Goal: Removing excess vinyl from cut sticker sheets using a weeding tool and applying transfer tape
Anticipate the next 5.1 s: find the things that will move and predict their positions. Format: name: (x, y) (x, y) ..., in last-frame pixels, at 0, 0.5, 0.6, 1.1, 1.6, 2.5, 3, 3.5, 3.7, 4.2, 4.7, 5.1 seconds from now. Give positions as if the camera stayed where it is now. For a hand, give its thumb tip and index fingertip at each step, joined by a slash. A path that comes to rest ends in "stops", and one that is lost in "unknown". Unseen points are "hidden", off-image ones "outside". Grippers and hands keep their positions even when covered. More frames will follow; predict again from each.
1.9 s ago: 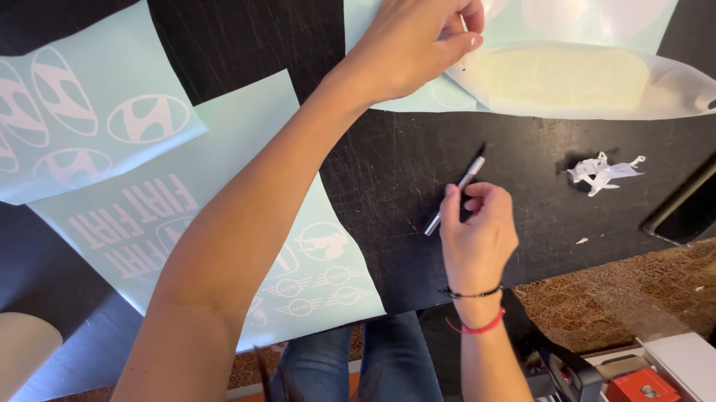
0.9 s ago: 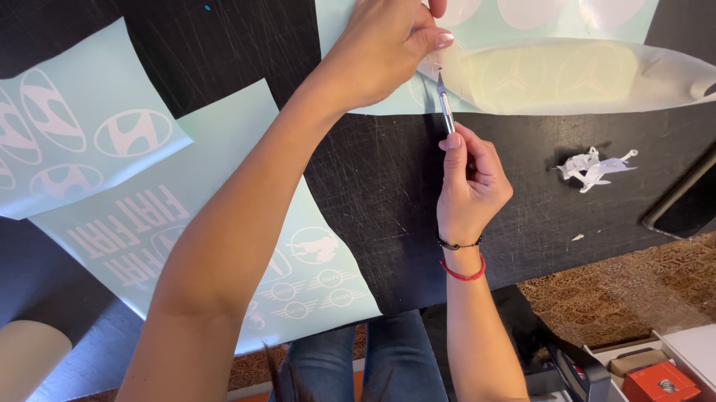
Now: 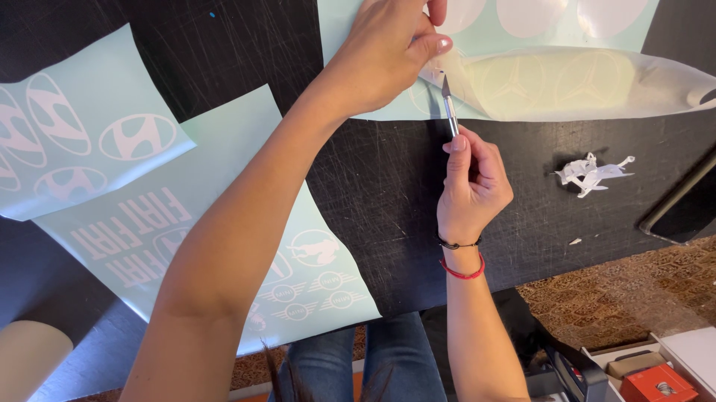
silver craft knife: (454, 128) (451, 125) (450, 125) (448, 139) (442, 122) (440, 123) (426, 127) (439, 121) (434, 121) (384, 166) (575, 127) (539, 129)
light blue sticker sheet with white circles: (489, 36) (489, 36) (489, 36) (489, 36) (489, 36) (489, 36) (489, 36) (489, 36) (489, 36) (489, 36) (489, 36) (475, 45)
left hand: (445, 41)/(432, 37) (446, 44)/(434, 34) (446, 43)/(433, 33) (445, 43)/(431, 31) (443, 36)/(432, 28) (443, 33)/(432, 29) (443, 34)/(433, 26) (443, 32)/(433, 26) (440, 30)/(434, 28) (447, 36)/(421, 63) (435, 50)/(440, 44) (400, 108)/(418, 118)
right hand: (463, 139)/(458, 131) (459, 137)/(452, 130) (458, 136)/(452, 129) (454, 146)/(448, 138) (448, 134)/(443, 125) (445, 138)/(443, 127) (435, 135)/(430, 124) (443, 133)/(442, 122) (436, 132)/(439, 120) (391, 171)/(391, 161) (541, 133)/(525, 105) (508, 129)/(485, 114)

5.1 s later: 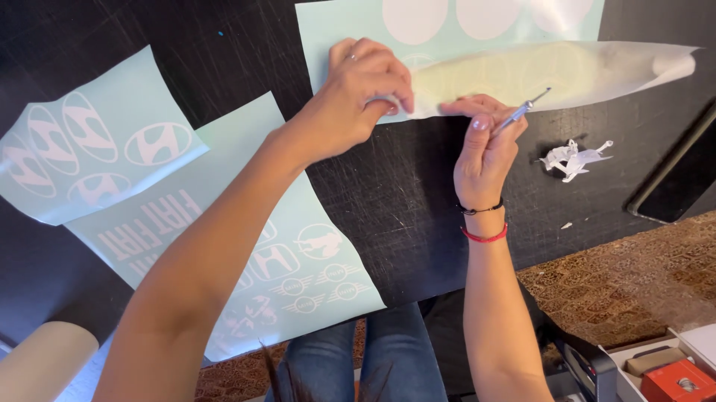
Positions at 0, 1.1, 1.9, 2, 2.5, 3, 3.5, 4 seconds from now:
silver craft knife: (514, 117) (510, 139) (530, 188) (524, 175) (411, 172) (458, 175) (483, 183) (515, 272)
translucent transfer tape strip: (543, 76) (533, 76) (527, 71) (531, 61) (540, 62) (537, 59) (537, 60) (537, 68)
left hand: (389, 107)/(405, 114) (380, 79)/(388, 90) (394, 68)/(387, 59) (396, 65)/(389, 58) (407, 86)/(406, 83) (405, 83)/(402, 79) (413, 100)/(421, 93) (425, 267)/(430, 258)
right hand: (484, 119)/(465, 108) (498, 131)/(468, 122) (542, 189)/(526, 186) (551, 175)/(526, 172) (430, 171)/(412, 162) (479, 169)/(457, 171) (503, 184)/(482, 179) (511, 265)/(500, 265)

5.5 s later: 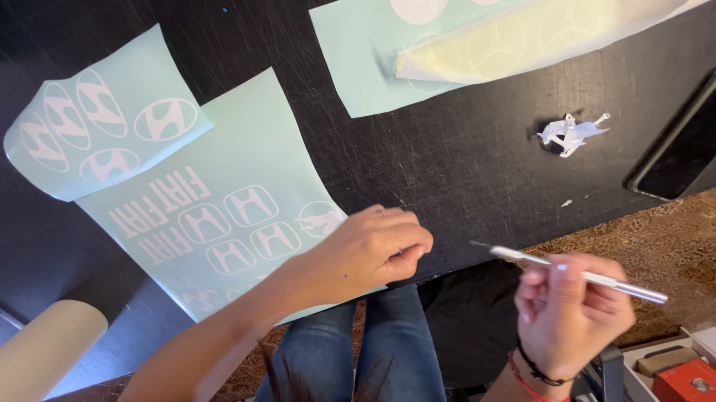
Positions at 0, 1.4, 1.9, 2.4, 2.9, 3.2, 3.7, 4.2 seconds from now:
silver craft knife: (571, 271) (575, 259) (569, 259) (573, 259) (568, 251) (566, 253) (565, 257) (574, 260)
left hand: (417, 244)/(415, 260) (467, 236)/(476, 230) (458, 233)/(473, 238) (464, 237)/(467, 245) (459, 239)/(472, 245) (464, 242)/(468, 249) (461, 243)/(472, 251) (465, 246)/(474, 252)
right hand: (566, 255)/(553, 267) (581, 246)/(565, 259) (571, 244)/(557, 259) (574, 242)/(560, 256) (573, 238)/(557, 253) (571, 239)/(554, 251) (570, 242)/(554, 256) (577, 246)/(561, 260)

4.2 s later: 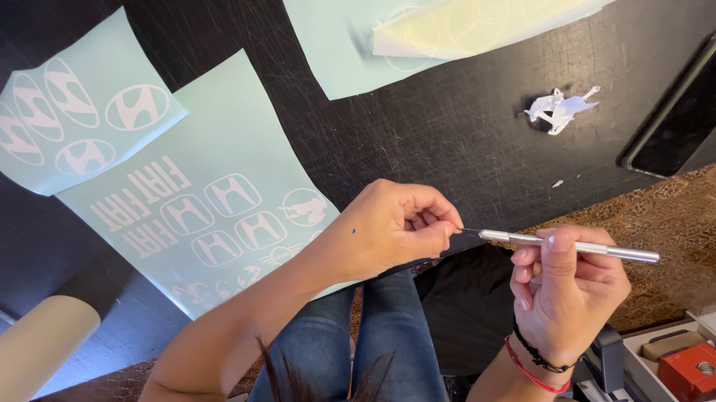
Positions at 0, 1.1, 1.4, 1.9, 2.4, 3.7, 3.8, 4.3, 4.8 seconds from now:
silver craft knife: (560, 245) (548, 244) (496, 257) (515, 176) (555, 85) (440, 164) (439, 162) stops
translucent transfer tape strip: (502, 16) (502, 16) (502, 16) (502, 16) outside (471, 22) (474, 23) (471, 20) (475, 14)
light blue sticker sheet with white circles: (427, 3) (427, 3) (427, 3) (432, 9) outside (422, 33) stops
left hand: (446, 232)/(457, 238) (468, 277)/(501, 262) (459, 245)/(495, 255) (383, 45)/(374, 23) (434, 52)/(420, 23) (424, 100)/(421, 91) (425, 100)/(426, 90) (433, 108)/(443, 89) (442, 111)/(452, 91)
right hand: (563, 230)/(548, 245) (499, 254)/(516, 244) (509, 263)/(528, 222) (520, 179)/(508, 151) (569, 87)/(545, 73) (436, 139)/(444, 151) (435, 136)/(441, 147) (441, 129)/(443, 138) (443, 128)/(447, 124)

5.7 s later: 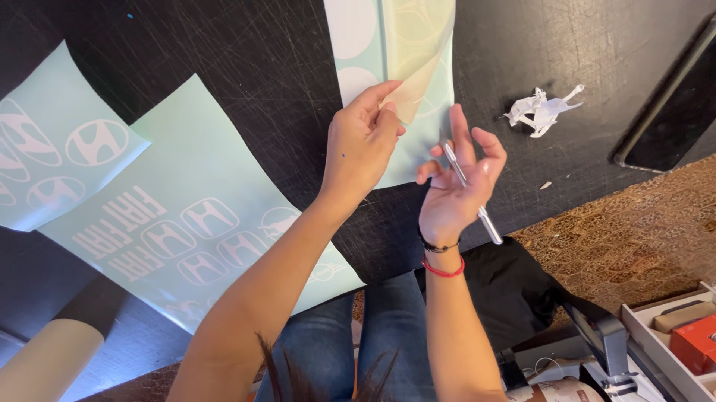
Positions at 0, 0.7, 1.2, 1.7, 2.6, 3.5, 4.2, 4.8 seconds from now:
silver craft knife: (470, 190) (514, 135) (502, 135) (508, 160) (519, 190) (417, 152) (335, 100) (453, 42)
translucent transfer tape strip: (418, 28) (419, 23) (428, 23) (427, 27) (429, 17) (451, 41) (418, 23) (413, 20)
light blue sticker sheet with white circles: (386, 35) (386, 35) (394, 32) (393, 34) (393, 26) (372, 62) (331, 7) (325, 3)
left hand: (389, 109)/(402, 85) (396, 114)/(417, 77) (400, 126)/(438, 74) (396, 127)/(438, 73) (428, 132)/(416, 87) (310, 150)/(341, 150) (324, 88)/(308, 31) (408, 91)/(372, 34)
right hand: (490, 161)/(478, 138) (493, 105)/(496, 101) (486, 109)/(481, 124) (490, 134)/(490, 146) (526, 154)/(514, 134) (397, 140)/(385, 116) (325, 93)/(308, 42) (437, 46)/outside

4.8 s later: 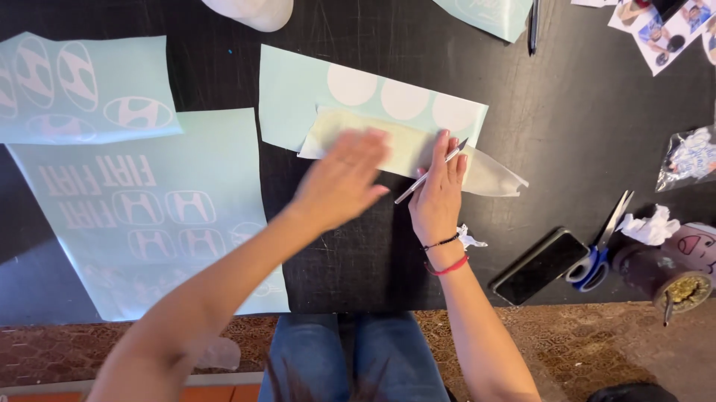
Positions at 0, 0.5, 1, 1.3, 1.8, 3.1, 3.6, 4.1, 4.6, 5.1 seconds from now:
silver craft knife: (431, 172) (444, 171) (361, 166) (360, 170) (362, 176) (455, 193) (517, 222) (515, 231) (533, 217) (479, 223)
light blue sticker sheet with white circles: (369, 114) (369, 114) (369, 114) (369, 114) (369, 114) (369, 114) (369, 114) (369, 114) (359, 124) (353, 122)
left hand: (393, 190)/(387, 146) (332, 184)/(332, 147) (324, 173)/(329, 143) (327, 156)/(326, 143) (324, 160)/(325, 147) (375, 188)/(388, 150) (439, 196)/(461, 163) (437, 201)/(461, 171) (450, 167)/(464, 151) (479, 136)/(479, 140)
right hand: (420, 168)/(442, 139) (423, 170)/(463, 143) (341, 162)/(343, 141) (343, 160)/(344, 156) (340, 165)/(343, 152) (452, 181)/(456, 152) (518, 189)/(532, 203) (504, 203)/(519, 225) (517, 191)/(531, 211) (488, 213)/(487, 196)

